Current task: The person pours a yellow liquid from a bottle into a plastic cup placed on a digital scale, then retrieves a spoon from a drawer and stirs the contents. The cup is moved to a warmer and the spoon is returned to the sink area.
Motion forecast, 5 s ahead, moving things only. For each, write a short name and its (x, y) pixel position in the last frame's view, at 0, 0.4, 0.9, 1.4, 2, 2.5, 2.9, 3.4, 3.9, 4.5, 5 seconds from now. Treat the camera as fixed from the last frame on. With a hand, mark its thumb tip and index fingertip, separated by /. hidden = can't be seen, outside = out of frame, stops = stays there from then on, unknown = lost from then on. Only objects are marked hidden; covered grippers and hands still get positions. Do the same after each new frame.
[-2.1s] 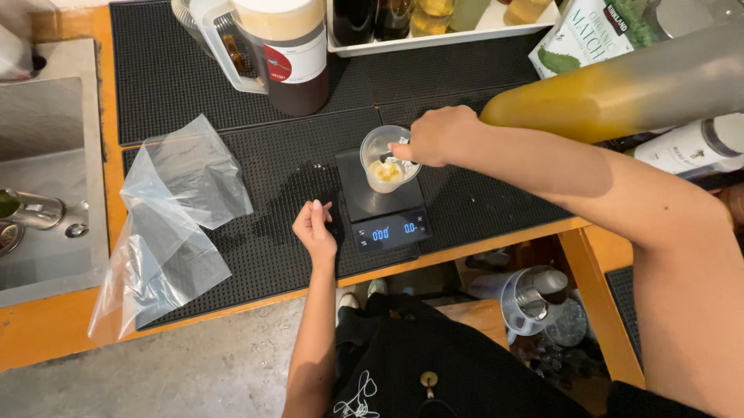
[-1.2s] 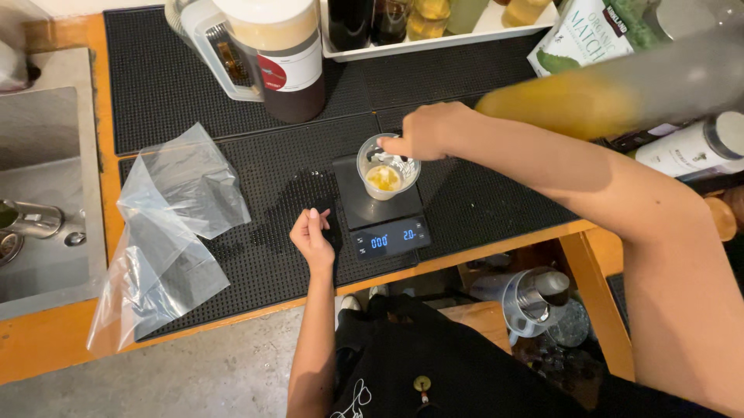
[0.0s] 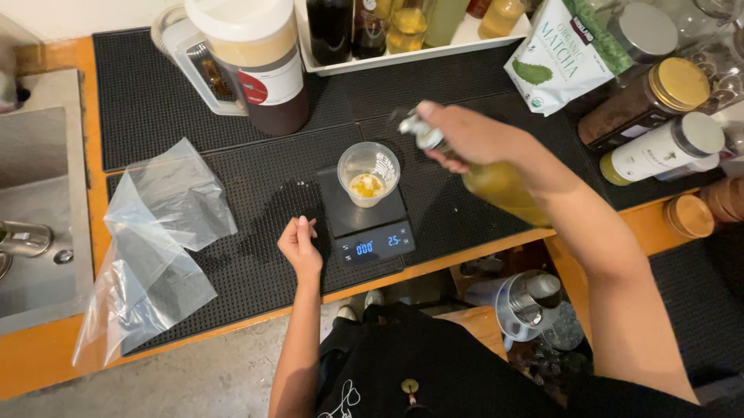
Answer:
tall frosted bottle of yellow syrup: (498, 181) (565, 138) (546, 120) (551, 119) (543, 102) (542, 102) (550, 137) (562, 148) (557, 155) (542, 111) (547, 121)
right hand: (423, 105)/(439, 154) (382, 155)/(430, 169) (373, 164)/(417, 167) (378, 168)/(420, 166) (374, 169)/(411, 165) (366, 158)/(407, 156) (372, 156)/(415, 169) (381, 152)/(431, 176) (381, 152)/(436, 176) (371, 160)/(414, 163) (375, 161)/(416, 165)

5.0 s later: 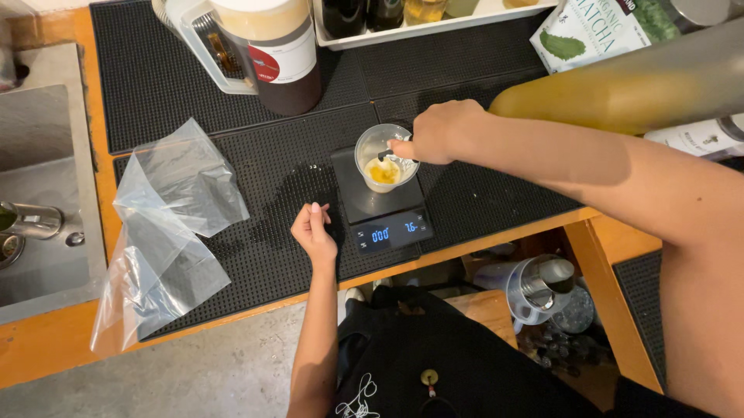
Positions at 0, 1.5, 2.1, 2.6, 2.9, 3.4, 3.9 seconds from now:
tall frosted bottle of yellow syrup: (581, 102) (582, 77) (582, 79) (577, 94) (581, 101) (579, 106) (584, 94)
left hand: (314, 204)/(324, 221) (318, 204)/(326, 222) (316, 201)/(325, 220) (489, 183)/(492, 158) (492, 153)/(487, 102) (467, 145)/(499, 93) (485, 130)/(495, 85)
right hand: (393, 146)/(435, 149) (392, 150)/(429, 142) (390, 144)/(429, 140) (381, 142)/(423, 142) stops

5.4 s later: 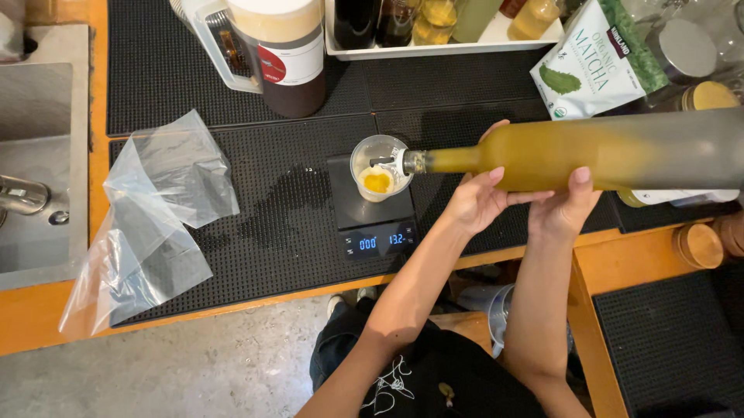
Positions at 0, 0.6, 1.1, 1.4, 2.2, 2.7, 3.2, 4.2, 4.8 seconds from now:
tall frosted bottle of yellow syrup: (570, 154) (567, 146) (575, 146) (574, 149) (576, 146) (570, 125) (566, 100) (594, 151) (571, 133)
left hand: (501, 168)/(508, 123) (498, 158)/(528, 140) (503, 159)/(525, 148) (496, 221)/(488, 194) (383, 173)/(395, 150) (377, 174)/(395, 147) (372, 167)/(390, 148) (393, 181)/(410, 143) (373, 186)/(391, 152)
right hand: (582, 169)/(586, 143) (594, 158)/(598, 136) (604, 157)/(592, 139) (601, 160)/(595, 142) (603, 160)/(621, 131) (604, 133)/(617, 109) (597, 116)/(617, 84) (646, 168)/(629, 126) (618, 146)/(606, 95)

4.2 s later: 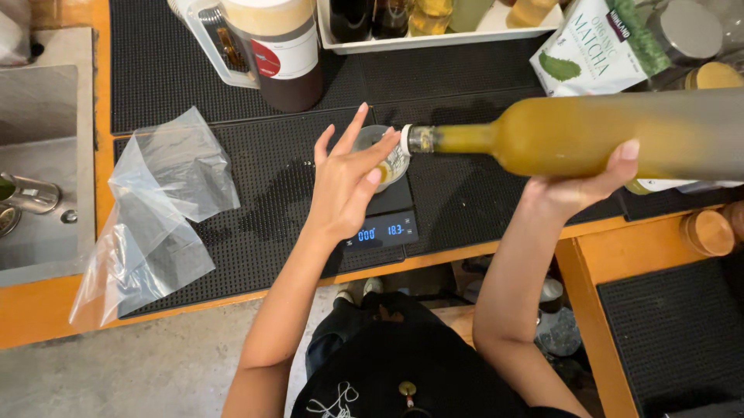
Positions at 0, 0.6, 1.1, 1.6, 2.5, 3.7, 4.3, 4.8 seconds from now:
tall frosted bottle of yellow syrup: (581, 136) (553, 117) (566, 136) (530, 175) (546, 164) (535, 165) (546, 164) (560, 166)
left hand: (377, 171)/(396, 135) (361, 179)/(381, 147) (378, 167)/(395, 135) (402, 154)/(416, 129) (374, 150)/(393, 119) (369, 155)/(384, 121) (368, 160)/(383, 128) (377, 166)/(389, 136)
right hand: (633, 148)/(615, 109) (599, 126)/(586, 77) (624, 143)/(595, 116) (567, 182)/(549, 158) (589, 169)/(563, 147) (575, 168)/(555, 146) (583, 167)/(565, 148) (600, 165)/(582, 147)

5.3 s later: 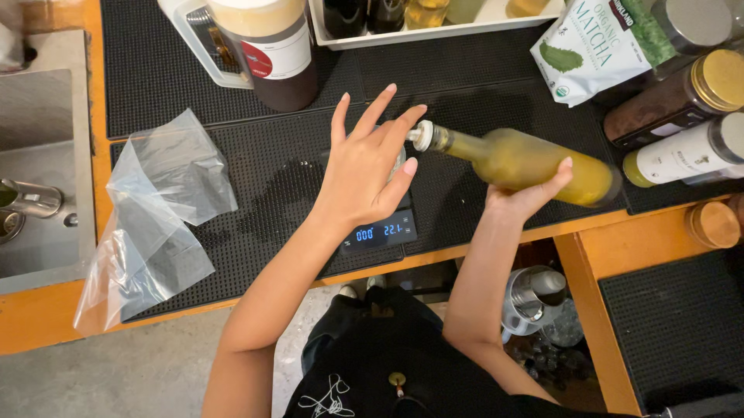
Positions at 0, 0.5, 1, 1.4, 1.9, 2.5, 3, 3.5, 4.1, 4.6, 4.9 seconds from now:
tall frosted bottle of yellow syrup: (525, 164) (511, 118) (558, 71) (586, 36) (572, 31) outside outside outside outside outside hidden
clear plastic cup: (396, 160) (396, 160) (396, 160) (396, 160) (396, 160) (396, 160) (396, 160) (396, 160) (350, 115) (215, 257) outside
left hand: (415, 161)/(420, 104) (504, 163)/(405, 42) (606, 68)/(586, 43) (600, 82)/outside (513, 62)/(488, 15) (480, 40)/(462, 5) (484, 45)/(472, 13) (491, 56)/(478, 9) (376, 142)/(304, 109) (271, 255)/(207, 228) outside
right hand: (572, 166)/(546, 145) (557, 128)/(527, 110) (556, 121)/(517, 124) outside outside outside outside outside outside (295, 217)/(275, 201) (122, 365)/(102, 358)

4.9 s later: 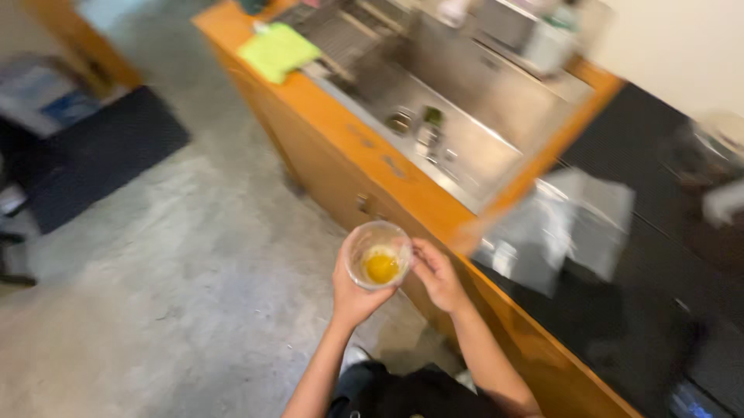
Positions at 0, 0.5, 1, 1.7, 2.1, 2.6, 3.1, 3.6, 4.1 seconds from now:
clear plastic cup: (379, 255) (247, 222) (163, 128) (215, 128) (242, 125) (240, 129) stops
left hand: (397, 281)/(363, 230) (246, 231)/(202, 198) (146, 120)/(111, 97) (196, 122)/(190, 104) (229, 116)/(217, 101) (226, 118)/(223, 104) (227, 115)/(222, 104) (228, 117)/(221, 107) (222, 113)/(218, 98)
right hand: (411, 260)/(404, 243) (285, 208)/(283, 212) (171, 105)/(172, 102) (145, 1)/outside (152, 10)/outside (153, 13)/outside (145, 6)/outside stops

